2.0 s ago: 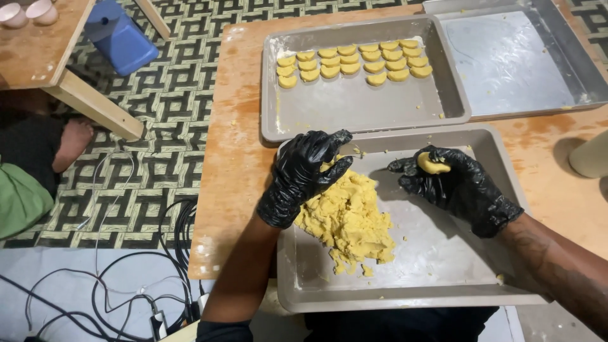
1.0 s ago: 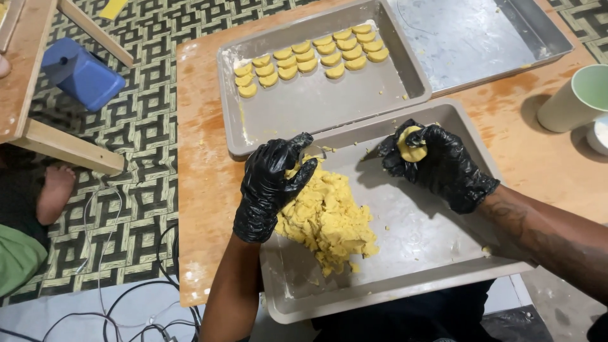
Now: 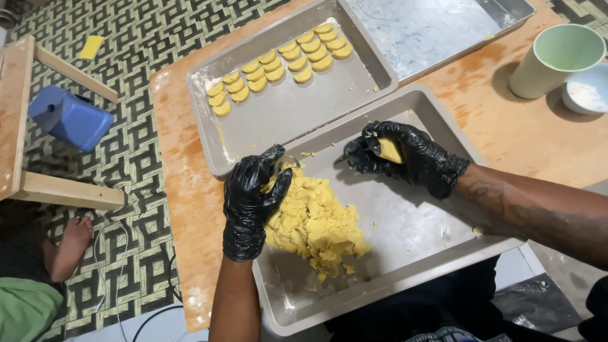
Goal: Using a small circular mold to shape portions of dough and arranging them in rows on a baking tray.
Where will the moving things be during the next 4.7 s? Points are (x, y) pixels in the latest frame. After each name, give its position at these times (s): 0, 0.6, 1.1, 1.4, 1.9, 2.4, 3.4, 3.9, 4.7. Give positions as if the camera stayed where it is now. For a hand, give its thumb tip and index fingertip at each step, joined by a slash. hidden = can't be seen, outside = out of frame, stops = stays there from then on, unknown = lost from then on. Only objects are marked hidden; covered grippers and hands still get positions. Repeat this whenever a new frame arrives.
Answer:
small portion of yellow dough: (389, 150) (355, 153) (382, 154) (390, 141) (371, 142) (357, 164) (376, 156) (369, 157) (363, 158)
small circular metal mold: (293, 164) (293, 166) (290, 162) (329, 152) (354, 167) (352, 172) (353, 166) stops
left hand: (288, 169)/(281, 148) (288, 172)/(281, 151) (290, 169)/(282, 148) (330, 158)/(328, 133) (352, 175)/(353, 160) (350, 184)/(344, 169) (355, 174)/(350, 159) (341, 168)/(349, 162) (342, 167)/(339, 170)
right hand: (358, 142)/(357, 137) (343, 147)/(337, 135) (355, 128)/(346, 127) (368, 117)/(369, 142) (347, 144)/(352, 128) (343, 176)/(338, 158) (358, 169)/(361, 158) (358, 164)/(350, 156) (351, 170)/(355, 150)

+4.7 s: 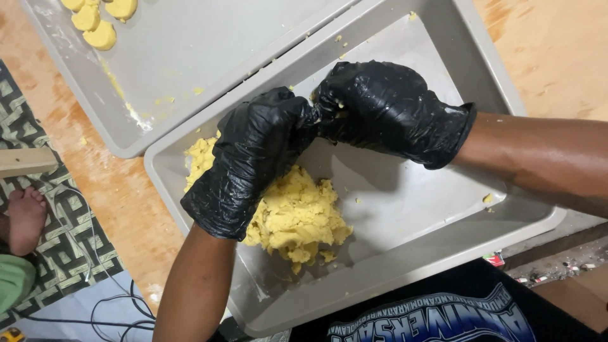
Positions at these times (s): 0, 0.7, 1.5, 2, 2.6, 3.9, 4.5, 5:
small portion of yellow dough: (334, 107) (350, 108) (334, 92) (346, 87) (330, 102) (342, 90) (344, 90) (358, 61)
small circular metal mold: (314, 116) (307, 125) (314, 114) (312, 113) (322, 118) (324, 105) (319, 105) (325, 114)
left hand: (304, 120)/(300, 128) (299, 138)/(301, 117) (305, 119)/(300, 129) (300, 118)/(299, 119) (319, 139)/(313, 125) (328, 117)/(306, 106) (308, 115)/(319, 97) (321, 123)/(311, 105)
right hand: (318, 126)/(321, 96) (334, 97)/(313, 95) (318, 108)/(305, 96) (356, 116)/(334, 85) (312, 97)/(305, 99) (319, 111)/(309, 90) (330, 114)/(316, 95) (331, 78)/(322, 72)

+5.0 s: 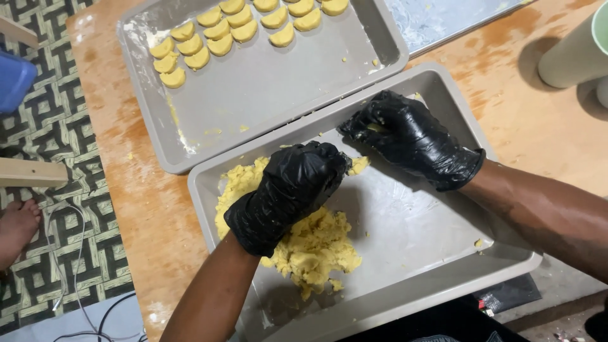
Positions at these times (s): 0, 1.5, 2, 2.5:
small portion of yellow dough: (376, 127) (373, 151) (379, 138) (384, 127)
small circular metal mold: (346, 163) (332, 147) (331, 154) (339, 167)
left hand: (341, 171)/(335, 156) (327, 154)/(314, 153) (295, 171)/(296, 155) outside/(353, 330)
right hand: (354, 137)/(347, 132) (350, 145)/(343, 141) (351, 159)/(344, 150) (350, 172)/(347, 165)

